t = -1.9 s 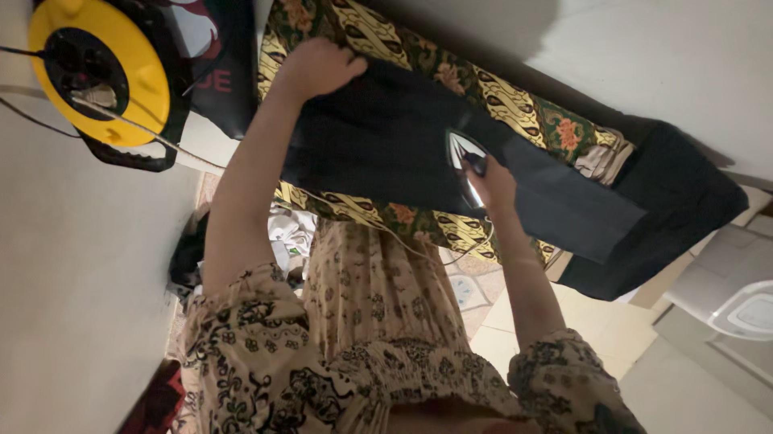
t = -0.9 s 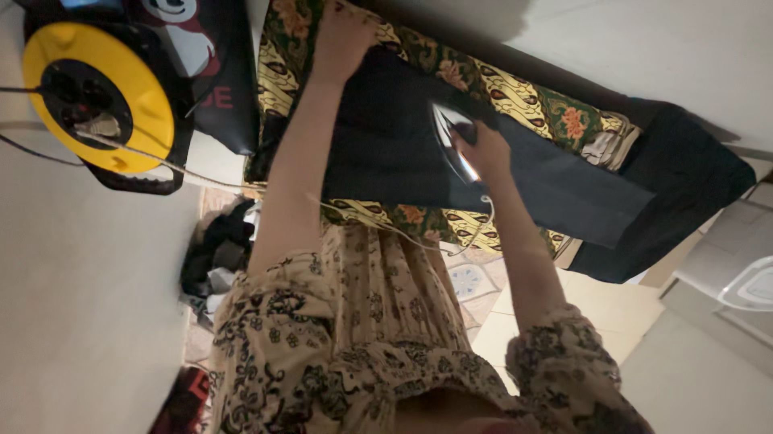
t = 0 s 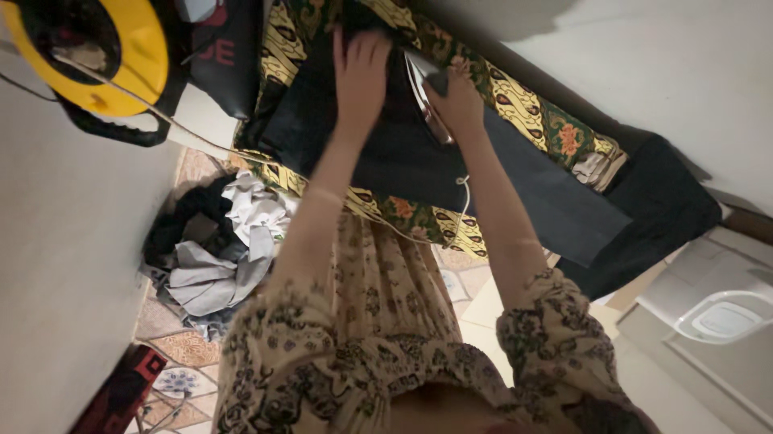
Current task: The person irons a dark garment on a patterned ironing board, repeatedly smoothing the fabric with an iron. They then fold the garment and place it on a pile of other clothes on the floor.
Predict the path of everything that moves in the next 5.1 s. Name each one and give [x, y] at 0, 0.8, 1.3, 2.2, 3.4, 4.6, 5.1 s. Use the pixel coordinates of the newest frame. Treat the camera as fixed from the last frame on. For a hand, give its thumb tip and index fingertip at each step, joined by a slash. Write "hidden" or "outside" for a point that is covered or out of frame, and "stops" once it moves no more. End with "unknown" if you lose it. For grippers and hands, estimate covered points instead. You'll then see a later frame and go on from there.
clothes iron: [429, 93] [407, 113] [408, 180] [388, 177] [500, 214] [446, 112] [476, 159]
left hand: [380, 61]/[385, 40] [389, 203]/[376, 176] [356, 190]/[337, 181] [342, 186]/[336, 187] [411, 201]/[389, 157] [408, 199]/[393, 165] [405, 194]/[392, 167]
right hand: [423, 85]/[449, 68] [405, 106]/[425, 100] [398, 187]/[421, 175] [375, 187]/[394, 175] [503, 205]/[511, 205] [444, 104]/[466, 100] [476, 156]/[494, 156]

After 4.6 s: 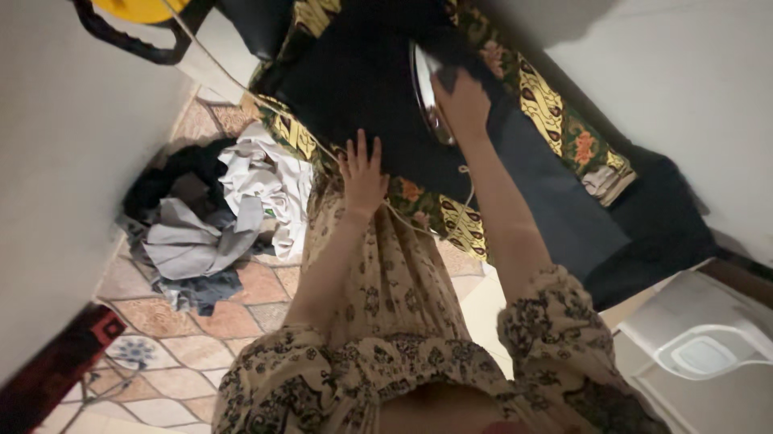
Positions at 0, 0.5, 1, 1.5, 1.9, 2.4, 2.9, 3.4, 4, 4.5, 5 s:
clothes iron: [432, 89] [459, 143] [402, 113] [406, 138] [360, 150] [449, 219] [453, 150] [428, 117] [503, 208] [533, 212] [555, 227]
left hand: [387, 176]/[375, 138] [385, 170]/[374, 139] [370, 168]/[359, 144] [343, 157]/[336, 141] [312, 143]/[306, 130] [372, 173]/[361, 129] [373, 185]/[358, 128] [359, 181]/[361, 141] [385, 190]/[389, 175] [394, 197]/[403, 186] [393, 198]/[401, 187]
right hand: [431, 79]/[453, 80] [458, 140]/[476, 144] [396, 111]/[418, 110] [402, 144]/[423, 141] [343, 158]/[365, 151] [454, 212]/[463, 216] [451, 142]/[464, 153] [422, 107]/[438, 116] [517, 200]/[521, 214] [540, 207]/[541, 221] [570, 220]/[568, 235]

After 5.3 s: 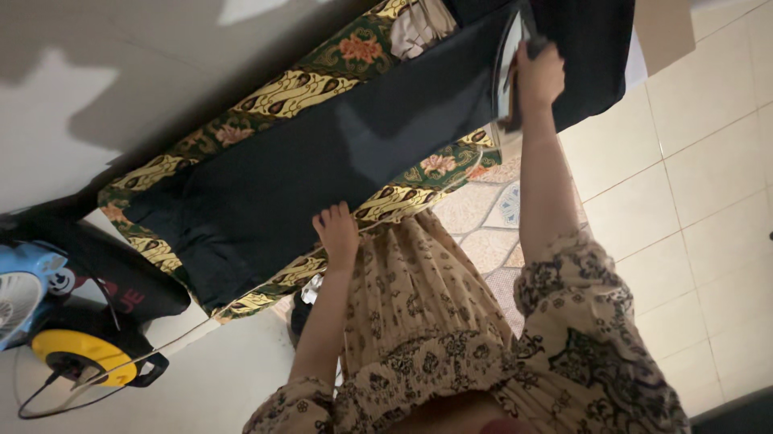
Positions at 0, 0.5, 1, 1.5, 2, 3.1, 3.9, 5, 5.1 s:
clothes iron: [516, 63] [442, 123] [445, 103] [501, 87] [466, 109] [348, 103] [428, 135] [382, 177] [339, 191]
left hand: [350, 218]/[343, 206] [351, 215]/[345, 202] [353, 217]/[344, 201] [351, 217]/[343, 200] [361, 225]/[349, 206] [360, 228]/[354, 212] [354, 222]/[344, 212] [329, 213]/[305, 216] [337, 210]/[313, 210]
right hand: [520, 45]/[541, 54] [443, 116]/[460, 111] [449, 100]/[473, 93] [511, 64]/[536, 70] [478, 88]/[492, 91] [363, 81]/[387, 79] [433, 135]/[447, 127] [405, 108]/[428, 112] [378, 105]/[392, 121]

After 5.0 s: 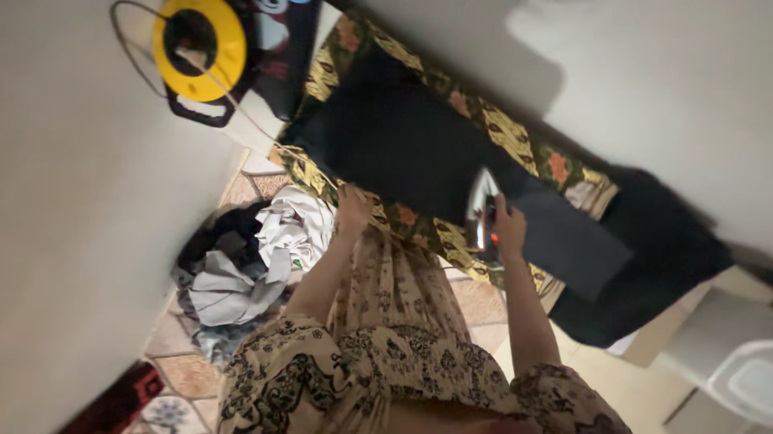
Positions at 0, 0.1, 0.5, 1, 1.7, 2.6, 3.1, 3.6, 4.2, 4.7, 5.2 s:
clothes iron: [484, 215] [466, 193] [331, 75] [352, 39] [333, 60] stops
dark navy trousers: [435, 163] [435, 163] [435, 163] [435, 163] [435, 163] [444, 162] [467, 166] [488, 198] [563, 199] [584, 210] [630, 202]
left hand: [371, 201]/[353, 185] [377, 205]/[365, 188] [434, 224]/[430, 214] [416, 227]/[408, 204] [353, 220]/[359, 217] [363, 169]/[358, 188] [376, 154]/[388, 149] [432, 176]/[431, 156] [536, 153]/[561, 142] [614, 145]/[605, 134] [681, 126]/[677, 116]
right hand: [499, 195]/[502, 211] [492, 176]/[483, 193] [404, 89]/[390, 88] [390, 63]/[386, 64] [363, 106]/[371, 94] [448, 186]/[441, 178] [488, 196]/[486, 183] [519, 193]/[509, 178] [599, 257]/[604, 244] [532, 328]/[542, 318] [494, 338]/[501, 328]

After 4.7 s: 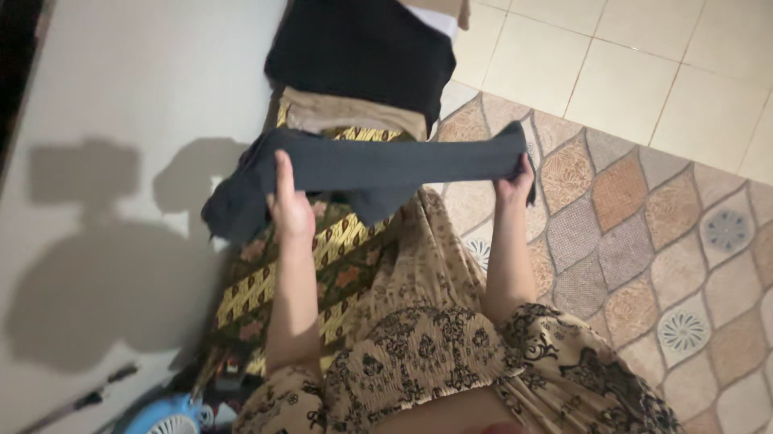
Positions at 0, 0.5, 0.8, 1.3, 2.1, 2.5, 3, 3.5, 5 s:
dark navy trousers: [344, 166] [344, 121] [348, 113] [352, 127] [362, 97] stops
left hand: [279, 160]/[286, 149] [275, 93]/[279, 82] [232, 124]/[236, 96] [262, 149]/[274, 143] [329, 163]/[335, 163] [346, 205]/[352, 204] [344, 323]/[344, 317] [483, 407]/[483, 396] outside
right hand: [528, 148]/[518, 136] [542, 186]/[533, 175] [528, 183]/[525, 177] [448, 191]/[439, 192] [434, 174]/[434, 168] [403, 160]/[399, 162] [349, 274]/[350, 278] [468, 382]/[473, 379] outside

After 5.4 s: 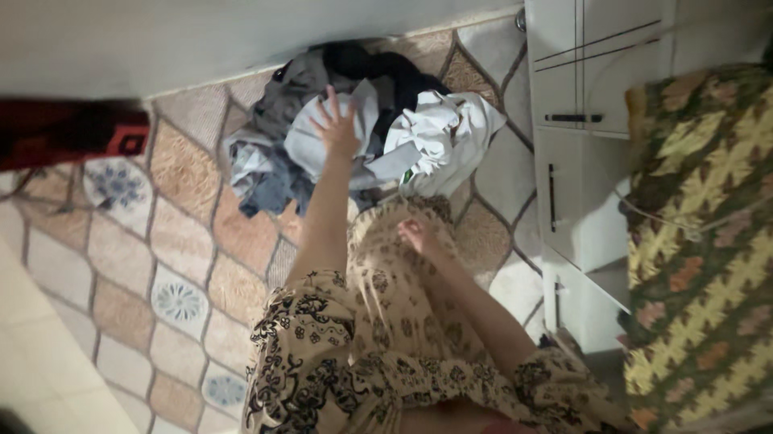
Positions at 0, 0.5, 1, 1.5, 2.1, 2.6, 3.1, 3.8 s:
bunch of gray clothes: [326, 130] [281, 175] [270, 194] [248, 224] [248, 224] [248, 224] [248, 224] hidden
charcoal black garment: [380, 75] [380, 75] [380, 75] [380, 75] [277, 87] [438, 103] [594, 47] [681, 169]
left hand: [351, 128]/[349, 90] [315, 207]/[312, 167] [316, 217]/[305, 194] [358, 155]/[353, 136] [307, 152]/[290, 141] [516, 225]/[517, 204] outside outside
right hand: [396, 216]/[393, 214] [379, 253]/[381, 250] [372, 248]/[374, 246] [368, 266]/[366, 261] [383, 249]/[383, 246] [495, 183]/[545, 161] [764, 257]/outside outside

